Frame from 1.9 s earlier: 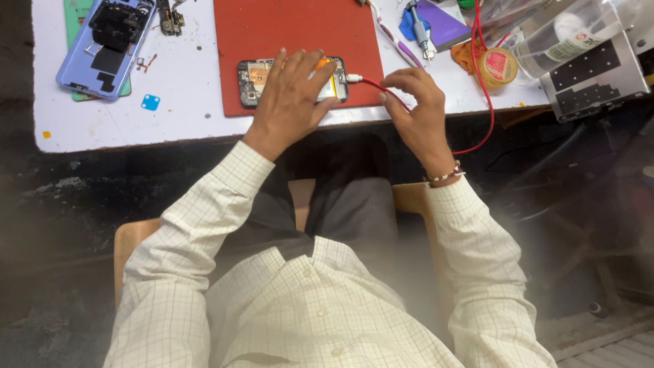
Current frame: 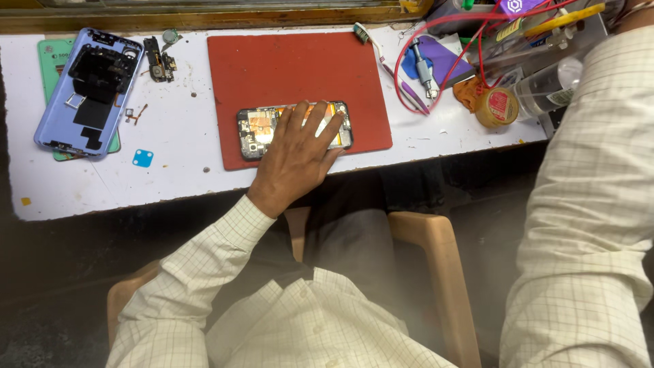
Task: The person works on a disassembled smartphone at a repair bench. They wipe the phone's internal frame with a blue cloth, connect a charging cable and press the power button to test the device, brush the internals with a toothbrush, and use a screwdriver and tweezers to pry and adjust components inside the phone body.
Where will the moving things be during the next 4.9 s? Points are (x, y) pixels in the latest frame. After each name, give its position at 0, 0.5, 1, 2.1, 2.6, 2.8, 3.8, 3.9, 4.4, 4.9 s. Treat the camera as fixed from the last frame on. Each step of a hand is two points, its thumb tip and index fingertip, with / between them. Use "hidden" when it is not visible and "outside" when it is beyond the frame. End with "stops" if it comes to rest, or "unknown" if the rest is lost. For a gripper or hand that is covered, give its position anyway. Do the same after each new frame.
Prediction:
purple and white toothbrush: (392, 72) (368, 41) hidden hidden hidden hidden (388, 167) (383, 160) (382, 155) (374, 146)
left hand: (340, 150)/(339, 114) (338, 151)/(332, 110) (337, 149)/(325, 109) (331, 143)/(322, 100) (332, 142)/(323, 98) (333, 143)/(324, 100) (342, 143)/(337, 101) (340, 143)/(337, 102) (340, 144)/(329, 101) (341, 144)/(336, 104)

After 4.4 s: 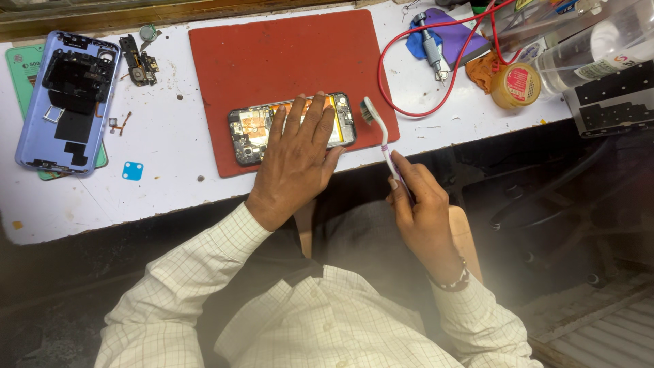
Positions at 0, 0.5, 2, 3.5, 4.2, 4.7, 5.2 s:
purple and white toothbrush: (386, 149) (378, 141) (373, 127) (390, 127) stops
left hand: (342, 149)/(328, 106) (343, 150)/(335, 109) (343, 151)/(333, 108) (343, 117)/(347, 90) (335, 103)/(337, 92) (341, 154)/(327, 73) (346, 159)/(344, 96)
right hand: (393, 181)/(390, 154) (390, 173)/(387, 145) (379, 134)/(351, 117) (384, 136)/(366, 112) stops

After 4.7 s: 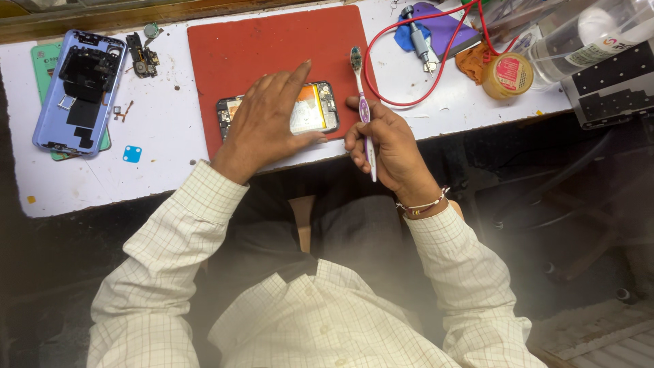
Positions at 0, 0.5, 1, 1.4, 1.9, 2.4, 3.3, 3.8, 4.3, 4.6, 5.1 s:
opened smartphone with exposed battery: (278, 114) (275, 114) (272, 113) (272, 112) (275, 113) (272, 113) (273, 114) (268, 89) (253, 73) (271, 65) (280, 54)
purple and white toothbrush: (365, 111) (364, 108) (394, 71) (381, 49) (386, 62) stops
metal tweezers: hidden hidden hidden hidden hidden hidden hidden hidden hidden (356, 204) (380, 75)
left hand: (323, 143)/(305, 62) (326, 146)/(314, 80) (323, 146)/(308, 81) (320, 141)/(303, 67) (321, 138)/(307, 74) (317, 138)/(304, 76) (318, 137)/(304, 73) (323, 114)/(285, 45) (306, 81)/(251, 6) (311, 44)/outside (289, 11)/outside
right hand: (363, 126)/(349, 103) (364, 126)/(349, 103) (394, 95)/(401, 69) (380, 68)/(386, 49) (479, 53)/(484, 50) (596, 46)/(605, 41) outside outside (314, 308)/(297, 296) (380, 242)/(366, 229) (370, 82)/(366, 75)

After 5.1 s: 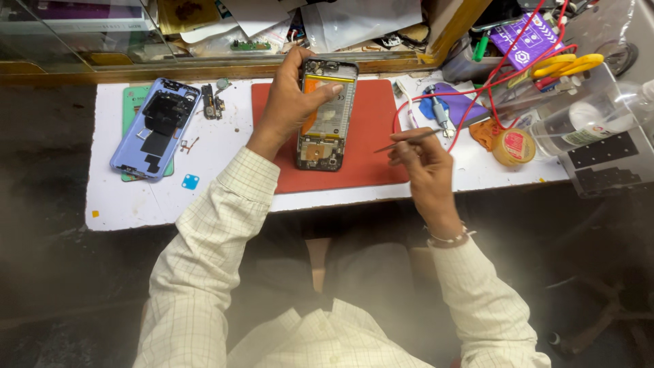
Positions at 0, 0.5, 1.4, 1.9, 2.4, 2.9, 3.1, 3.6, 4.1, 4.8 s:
opened smartphone with exposed battery: (327, 116) (328, 113) (335, 124) (336, 123) (336, 127) (337, 127) (337, 127) (337, 121) (334, 113) (333, 114)
metal tweezers: (409, 140) (437, 92) (438, 53) (429, 44) (431, 52) (427, 50) (422, 39) (419, 31) (399, 23) (388, 26)
left hand: (341, 85)/(325, 60) (341, 87)/(323, 61) (348, 119)/(337, 95) (349, 119)/(338, 96) (349, 124)/(340, 99) (350, 125)/(342, 98) (350, 124)/(341, 98) (353, 112)/(340, 88) (346, 90)/(337, 66) (344, 87)/(335, 63)
right hand: (400, 145)/(397, 138) (409, 102)/(417, 88) (392, 75)/(403, 59) (385, 71)/(401, 54) (387, 77)/(401, 63) (384, 82)/(397, 64) (380, 75)/(394, 53) (383, 62)/(395, 37) (377, 45)/(380, 26) (374, 41)/(373, 28)

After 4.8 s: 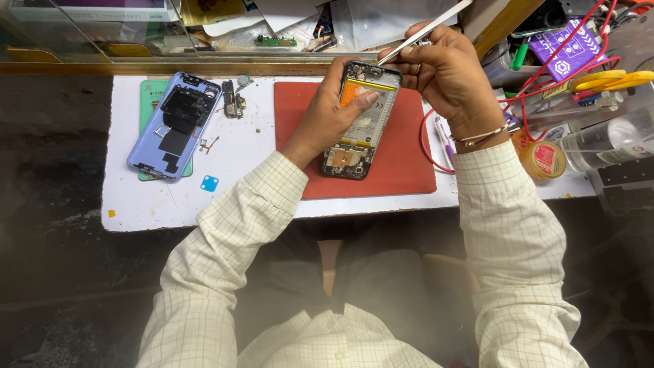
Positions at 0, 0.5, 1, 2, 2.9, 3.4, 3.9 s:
metal tweezers: (425, 31) (458, 54) (436, 81) (410, 62) (375, 74) (365, 58) (362, 54)
left hand: (374, 93)/(366, 67) (373, 92)/(362, 68) (369, 92)/(358, 65) (369, 97)/(365, 61) (376, 100)/(374, 54) stops
right hand: (409, 46)/(409, 32) (425, 68)/(437, 51) (409, 78)/(423, 70) (412, 91)/(399, 88) (389, 82)/(376, 70) (383, 72)/(377, 65) (377, 70)/(376, 66)

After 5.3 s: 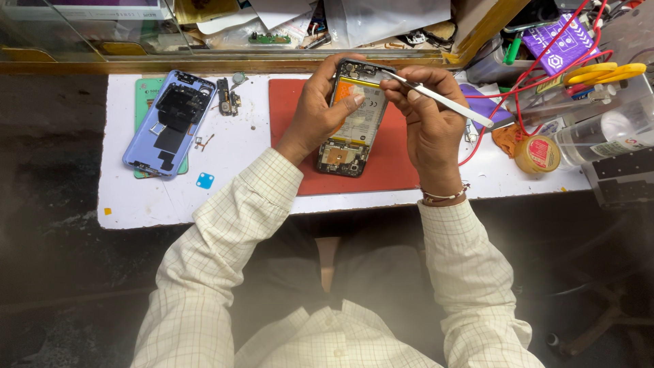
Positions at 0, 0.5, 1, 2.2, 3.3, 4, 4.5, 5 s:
metal tweezers: (438, 98) (438, 90) (438, 88) (438, 89) (436, 82) (437, 82) (434, 88) (433, 93)

